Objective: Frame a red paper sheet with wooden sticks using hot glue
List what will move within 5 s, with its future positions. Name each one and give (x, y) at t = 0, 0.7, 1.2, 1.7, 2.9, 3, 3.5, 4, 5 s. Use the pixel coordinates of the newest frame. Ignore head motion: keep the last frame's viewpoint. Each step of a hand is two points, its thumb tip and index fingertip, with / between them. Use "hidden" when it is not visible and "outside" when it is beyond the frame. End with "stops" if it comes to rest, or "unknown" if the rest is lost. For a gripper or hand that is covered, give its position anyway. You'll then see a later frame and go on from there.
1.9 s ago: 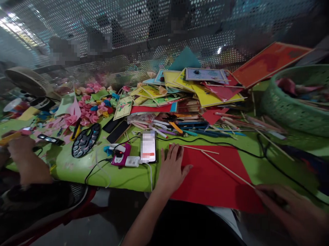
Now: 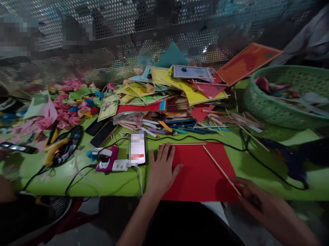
left hand: (180, 163)/(174, 147) (179, 163)/(174, 146) (179, 163)/(174, 147) (178, 162)/(174, 147) (175, 161)/(174, 150) (175, 161)/(174, 150) (176, 161)/(173, 148) (186, 167)/(184, 152) (189, 172)/(186, 155)
right hand: (239, 193)/(230, 180) (230, 196)/(219, 179) (229, 197)/(216, 182) (226, 197)/(215, 181) (226, 186)/(219, 170) (226, 186)/(219, 169) (225, 184)/(219, 167) (238, 167)/(228, 157) (219, 130)/(216, 130)

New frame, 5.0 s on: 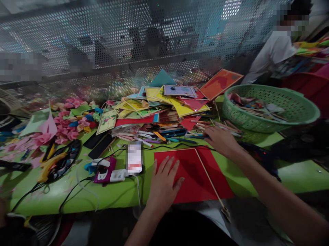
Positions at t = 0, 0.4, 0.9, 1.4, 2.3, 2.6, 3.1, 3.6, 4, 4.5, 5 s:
blue pen: hidden (213, 173) (230, 176) (258, 148) (210, 146) (210, 147) (211, 148) (216, 154) (225, 165) (235, 184) (242, 194)
left hand: (182, 176)/(179, 161) (193, 175)/(196, 165) (210, 182)/(205, 185) (203, 176)/(199, 177) (199, 167)/(199, 162) (199, 167)/(199, 162) (199, 166)/(198, 162) (198, 165)/(199, 159) (198, 165)/(201, 159) stops
right hand: (206, 137)/(204, 137) (216, 174)/(215, 172) (233, 167)/(227, 170) (242, 147)/(232, 143) (207, 146)/(208, 145) (207, 146)/(207, 146) (208, 147)/(209, 148) (212, 152)/(214, 155) (219, 163)/(221, 165) (230, 180)/(230, 184) (235, 191)/(237, 195)

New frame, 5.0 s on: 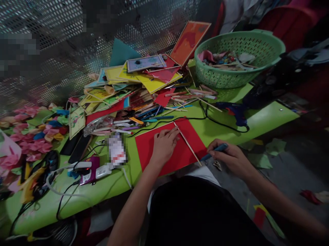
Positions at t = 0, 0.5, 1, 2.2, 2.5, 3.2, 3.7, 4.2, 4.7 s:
red paper sheet: (171, 146) (171, 146) (171, 146) (171, 146) (171, 146) (171, 146) (171, 146) (172, 151) (170, 153)
blue pen: (214, 152) (210, 134) (197, 134) (151, 105) (146, 107) hidden hidden hidden hidden
left hand: (177, 138)/(181, 131) (176, 137)/(179, 133) (176, 142)/(180, 139) (148, 175)/(168, 165) unknown
right hand: (208, 151)/(211, 154) (207, 134)/(207, 132) (193, 136)/(195, 133) (150, 108)/(147, 106) (148, 109)/(148, 107) (186, 159)/(187, 155) (201, 158)/(200, 152) (185, 116)/(181, 114) (172, 125)/(167, 122)

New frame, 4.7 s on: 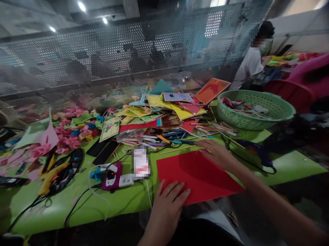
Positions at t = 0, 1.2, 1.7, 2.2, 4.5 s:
red paper sheet: (195, 176) (211, 176) (195, 167) (203, 177) (187, 151)
left hand: (174, 202)/(190, 190) (166, 179)/(178, 176) (171, 169)/(166, 169) (174, 171)/(167, 168) (168, 162)/(163, 158)
right hand: (200, 149)/(194, 145) (232, 157)/(229, 145) unknown

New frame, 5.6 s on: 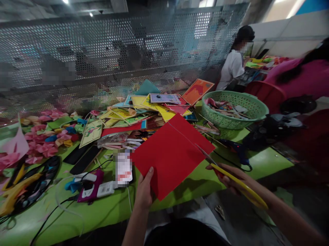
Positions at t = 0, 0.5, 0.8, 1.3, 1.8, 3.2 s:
red paper sheet: (172, 154) (172, 155) (171, 155) (172, 156) (177, 161) (178, 163)
left hand: (153, 167)/(150, 164) (152, 167)/(150, 164) (153, 166)/(150, 164) (154, 167)/(151, 165) (158, 169)/(158, 167) (159, 170)/(161, 167)
right hand: (219, 174)/(207, 167) (215, 173)/(206, 167) (216, 174)/(205, 166) (214, 174)/(208, 168) (215, 174)/(209, 166) (211, 172)/(208, 162)

